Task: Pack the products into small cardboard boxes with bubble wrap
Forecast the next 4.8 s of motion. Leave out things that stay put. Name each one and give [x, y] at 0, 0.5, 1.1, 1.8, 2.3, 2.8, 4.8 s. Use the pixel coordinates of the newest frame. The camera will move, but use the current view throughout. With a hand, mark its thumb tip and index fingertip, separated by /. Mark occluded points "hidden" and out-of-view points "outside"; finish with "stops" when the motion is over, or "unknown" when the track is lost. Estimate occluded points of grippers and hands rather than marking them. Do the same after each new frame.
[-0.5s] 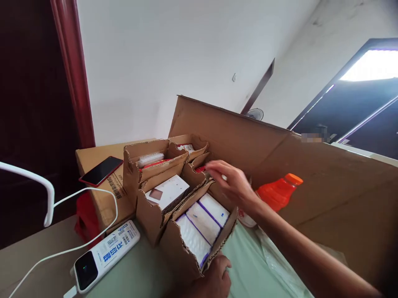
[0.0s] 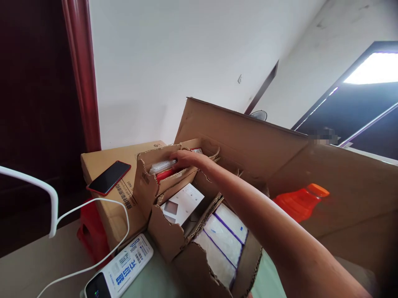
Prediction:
bubble wrap strip: [162, 166] [235, 157] [320, 275] hidden hidden hidden hidden
right hand: [176, 166]/[170, 164] [262, 176]/[256, 180] [323, 287]/[328, 291] [244, 176]/[238, 176] [186, 158]/[188, 157] [199, 153]/[199, 152] [204, 178]/[205, 176]

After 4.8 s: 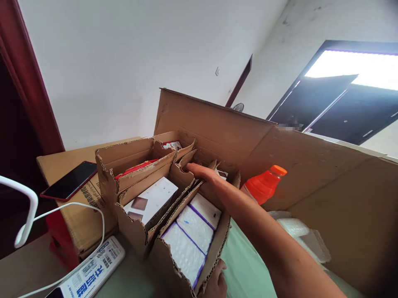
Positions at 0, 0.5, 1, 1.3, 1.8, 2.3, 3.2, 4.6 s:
cardboard box of purple-edged white packs: [192, 240] [192, 240] [192, 240] [192, 240] outside outside outside hidden
right hand: [180, 170]/[182, 168] [171, 149]/[175, 155] [234, 182]/[226, 181] [242, 235]/[230, 213] outside outside outside outside

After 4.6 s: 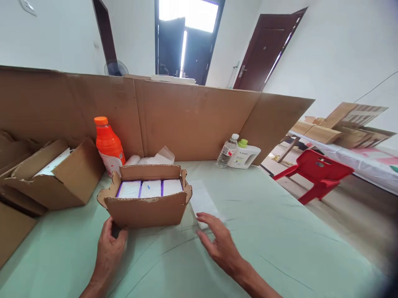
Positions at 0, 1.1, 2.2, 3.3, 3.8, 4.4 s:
bubble wrap strip: [203, 203] [203, 207] outside outside outside outside
right hand: [201, 232]/[196, 222] [198, 195]/[195, 189] [201, 274]/[198, 259] [221, 267]/[224, 252] outside outside/[154, 297]

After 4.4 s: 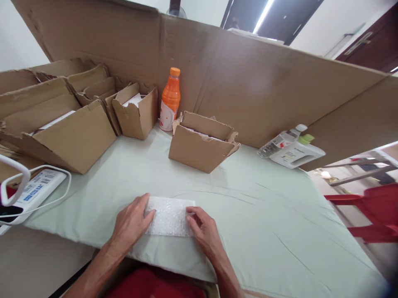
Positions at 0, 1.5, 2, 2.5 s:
bubble wrap strip: [170, 217] [195, 189] [212, 136] [214, 134]
left hand: [148, 209]/[147, 196] [170, 184]/[175, 183] unknown
right hand: [192, 216]/[188, 210] [223, 197]/[216, 189] [224, 135]/[231, 145] [225, 128]/[226, 139]

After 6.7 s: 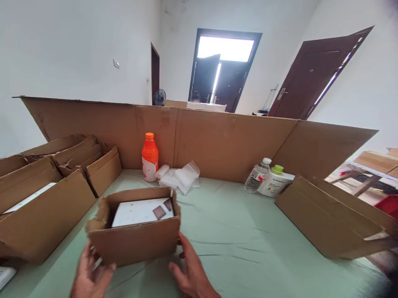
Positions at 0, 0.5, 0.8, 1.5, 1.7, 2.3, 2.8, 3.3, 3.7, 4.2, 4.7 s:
small cardboard box with white carton: [137, 227] [179, 214] [177, 213] [171, 212] [171, 212] [179, 198] stops
bubble wrap strip: [187, 176] [187, 176] [187, 173] [229, 233] [229, 233] [229, 233] [229, 233] [211, 246] outside outside outside
left hand: [108, 254]/[92, 239] [148, 234]/[137, 219] unknown
right hand: [174, 268]/[176, 231] [204, 192]/[201, 194] [185, 175]/[188, 178] [247, 243]/[241, 238] [238, 248]/[232, 250] [199, 211]/[199, 199] [216, 267]/[215, 265] [210, 260]/[209, 253] outside outside outside

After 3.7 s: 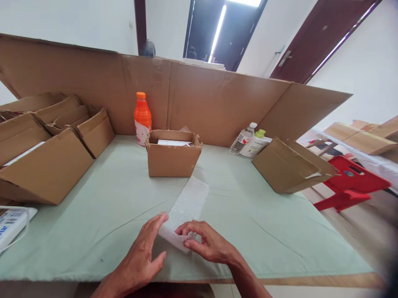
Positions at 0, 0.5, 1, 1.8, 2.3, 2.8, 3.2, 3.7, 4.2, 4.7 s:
small cardboard box with white carton: [173, 154] [173, 154] [173, 154] [173, 154] [173, 154] [173, 154] [178, 152] [166, 172] stops
bubble wrap strip: [185, 213] [187, 225] [181, 224] [177, 220] [169, 233] [179, 213] [204, 199] [197, 168] [140, 167] [139, 173]
left hand: [159, 250]/[165, 216] [167, 243]/[170, 217] [165, 245]/[169, 222] [164, 230]/[162, 212] [166, 238]/[157, 212] [163, 205]/[158, 185] [159, 148]/[168, 132] [138, 192]/[142, 174] [134, 191]/[137, 174] [130, 192]/[119, 176]
right hand: [185, 244]/[181, 241] [191, 265]/[188, 247] [196, 244]/[192, 235] [185, 242]/[178, 232] [184, 240]/[184, 218] [190, 214]/[187, 216] [211, 197]/[209, 196] [201, 159]/[197, 156] [141, 158]/[143, 161] [138, 161]/[137, 161]

